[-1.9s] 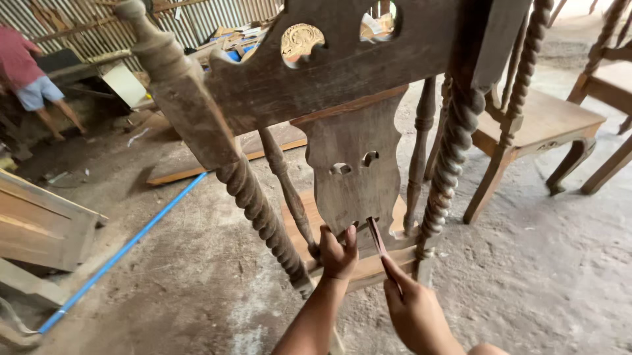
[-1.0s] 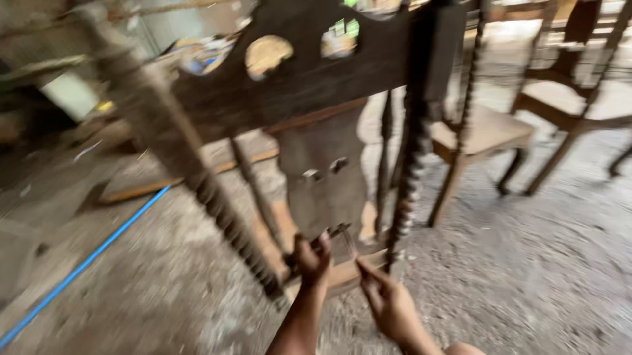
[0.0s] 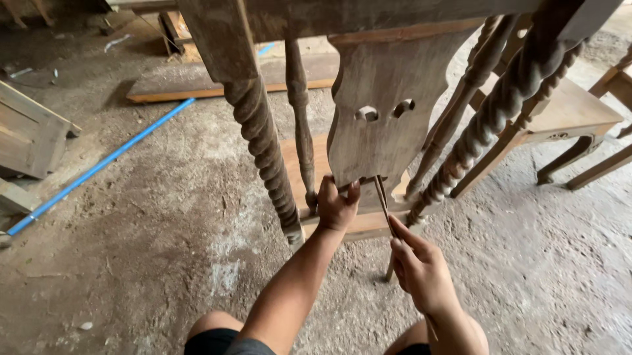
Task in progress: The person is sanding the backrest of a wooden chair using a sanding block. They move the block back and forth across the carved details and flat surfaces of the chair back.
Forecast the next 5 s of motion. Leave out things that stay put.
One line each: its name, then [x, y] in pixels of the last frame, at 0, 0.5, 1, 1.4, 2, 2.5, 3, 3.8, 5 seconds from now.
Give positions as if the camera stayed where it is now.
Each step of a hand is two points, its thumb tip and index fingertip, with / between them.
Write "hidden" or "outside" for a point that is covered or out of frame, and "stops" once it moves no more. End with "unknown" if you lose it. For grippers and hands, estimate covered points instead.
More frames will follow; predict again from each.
thin reddish-brown sanding stick: [394, 233] [391, 216] [385, 202] [387, 190] [386, 217] [380, 202] [382, 222] [383, 216] [383, 213]
left hand: [356, 180]/[343, 177] [354, 188]/[342, 186] [363, 186]/[328, 164] [354, 206]/[343, 184] [360, 257]/[364, 223] [353, 240]/[361, 222] [349, 241]/[365, 218] [350, 205]/[346, 175] [348, 206]/[344, 172]
right hand: [394, 237]/[388, 216] [379, 210]/[381, 188] [378, 216]/[384, 187] [378, 200]/[379, 174] [382, 230]/[383, 201] [373, 209]/[378, 179] [380, 251]/[384, 214] [377, 231]/[386, 197] [376, 234]/[385, 202]

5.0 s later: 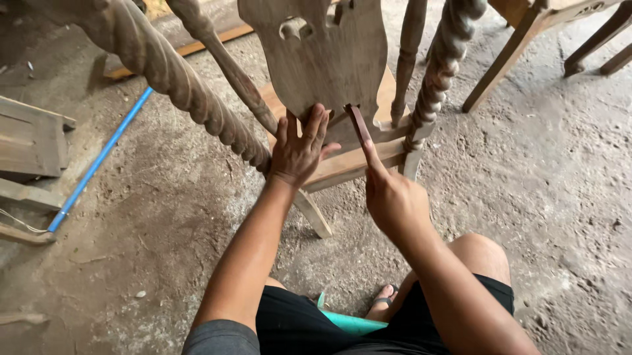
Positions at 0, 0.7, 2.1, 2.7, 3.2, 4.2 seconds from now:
thin reddish-brown sanding stick: [368, 148] [363, 134] [370, 144] [368, 134] [373, 145] [364, 155]
left hand: [341, 148]/[325, 112] [338, 143]/[324, 111] [337, 144]/[320, 114] [340, 143]/[326, 113] [336, 145]/[320, 117] [330, 146]/[311, 119]
right hand: [366, 172]/[368, 136] [362, 159]/[364, 122] [368, 164]/[368, 120] [365, 135]/[353, 103] [388, 181]/[374, 133] [360, 164]/[359, 133]

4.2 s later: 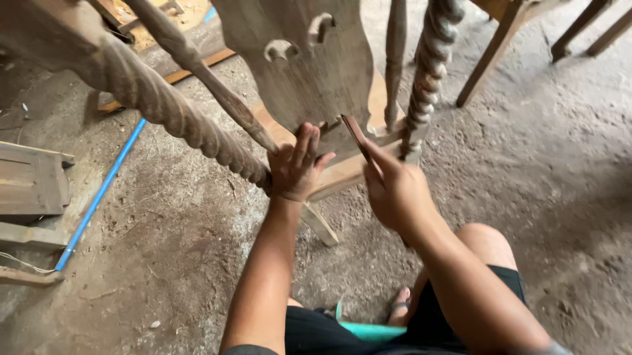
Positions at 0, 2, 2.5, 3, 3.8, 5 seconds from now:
thin reddish-brown sanding stick: [367, 158] hidden hidden [352, 162] [354, 167] [347, 141]
right hand: [365, 167]/[360, 137] [366, 168]/[371, 149] [358, 159]/[355, 122] [355, 198]/[355, 149] [355, 163]/[344, 144] [356, 159]/[341, 115]

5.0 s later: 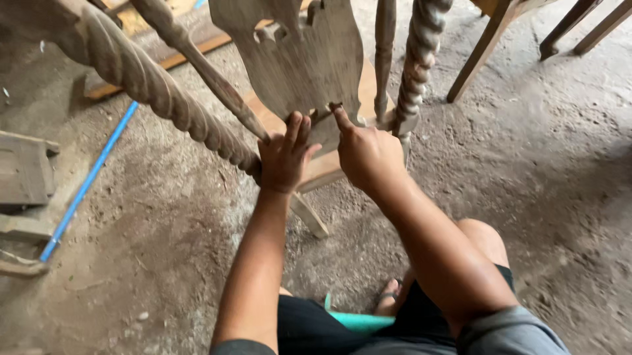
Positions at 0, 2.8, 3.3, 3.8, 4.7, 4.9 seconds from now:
thin reddish-brown sanding stick: [348, 130] hidden [350, 140] [344, 152] [345, 158] [354, 138]
right hand: [355, 149]/[343, 105] [355, 145]/[358, 125] [349, 183]/[340, 161] [339, 145]/[333, 120] [351, 162]/[343, 137] [355, 154]/[354, 121]

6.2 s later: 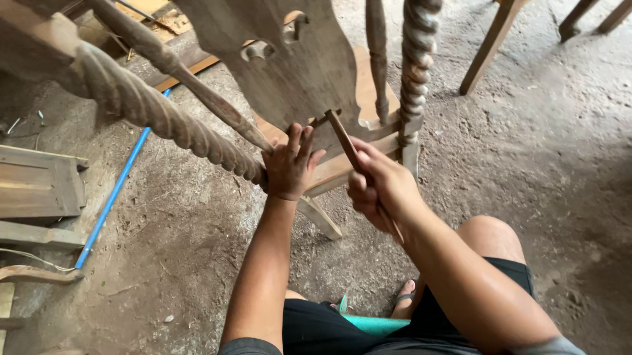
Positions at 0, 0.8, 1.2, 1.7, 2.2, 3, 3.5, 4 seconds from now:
thin reddish-brown sanding stick: [357, 165] [358, 147] [359, 147] [350, 139] [354, 168] [327, 215] [322, 212] [315, 185]
left hand: [323, 151]/[308, 127] [320, 150]/[306, 128] [323, 151]/[308, 128] [325, 150]/[311, 128] [322, 151]/[307, 132] [332, 230]/[341, 228] [325, 225]/[332, 224] [323, 213]/[310, 188]
right hand: [363, 152]/[343, 136] [380, 179]/[358, 136] [363, 169]/[352, 126] [346, 143]/[344, 122] [357, 179]/[355, 152] [386, 236]/[380, 192] [386, 195]/[380, 169] [354, 125]/[361, 99]

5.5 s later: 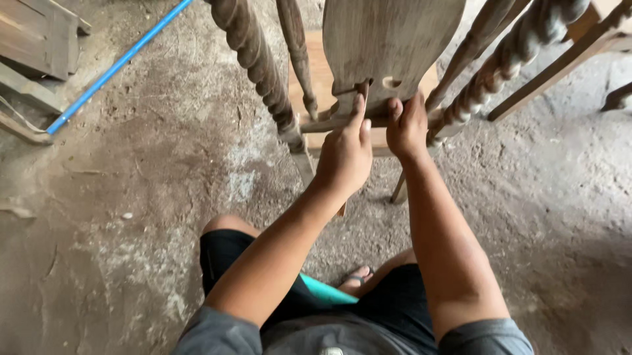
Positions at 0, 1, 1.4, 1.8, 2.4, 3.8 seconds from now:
thin reddish-brown sanding stick: [355, 126] [363, 134] [365, 112] [372, 129] [381, 138] [365, 136]
left hand: [367, 130]/[358, 102] [370, 161]/[360, 124] [374, 135]/[362, 101] [379, 135]/[374, 104] [388, 136]/[383, 108] [372, 149]/[365, 121]
right hand: [396, 103]/[404, 90] [370, 111]/[405, 90] [369, 106]/[408, 79] [374, 117]/[406, 92] [378, 117]/[415, 91] [373, 120]/[407, 91]

